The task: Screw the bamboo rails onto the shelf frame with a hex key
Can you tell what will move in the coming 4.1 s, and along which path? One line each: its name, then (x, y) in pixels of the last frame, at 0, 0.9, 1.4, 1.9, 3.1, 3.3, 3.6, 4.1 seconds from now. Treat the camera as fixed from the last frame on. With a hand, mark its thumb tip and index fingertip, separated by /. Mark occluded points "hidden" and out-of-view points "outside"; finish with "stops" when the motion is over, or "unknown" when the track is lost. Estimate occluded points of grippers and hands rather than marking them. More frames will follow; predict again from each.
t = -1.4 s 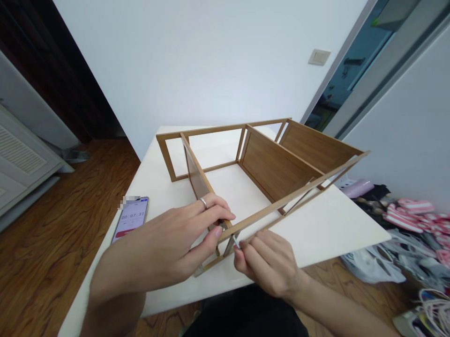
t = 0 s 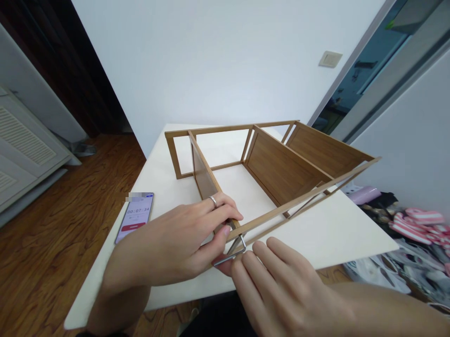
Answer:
bamboo shelf frame: (273, 180) (274, 179) (275, 181) (278, 180) (284, 180) (284, 179) (282, 175) (280, 175)
silver hex key: (236, 255) (237, 241) (253, 245) (254, 241) (255, 243) (255, 242) (254, 242) (257, 239)
right hand: (232, 270)/(243, 282) (222, 250)/(250, 269) (271, 224)/(255, 252) (269, 220)/(256, 249) (274, 224)/(260, 247) (273, 221)/(257, 241) (270, 224)/(257, 241) (262, 230)/(250, 244)

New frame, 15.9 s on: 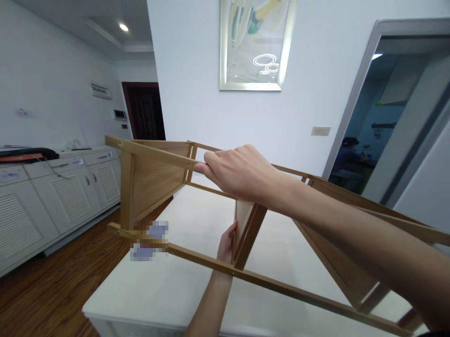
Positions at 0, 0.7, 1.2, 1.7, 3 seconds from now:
bamboo shelf frame: (250, 213) (246, 233) (245, 235) (247, 228) hidden
left hand: (239, 216)/(247, 217) (241, 236)/(249, 236) (242, 238)/(249, 237) (246, 234)/(253, 234) unknown
right hand: (193, 164)/(214, 169) (197, 199)/(216, 199) (198, 204)/(214, 204) (202, 199)/(218, 193) (264, 305)/(273, 305)

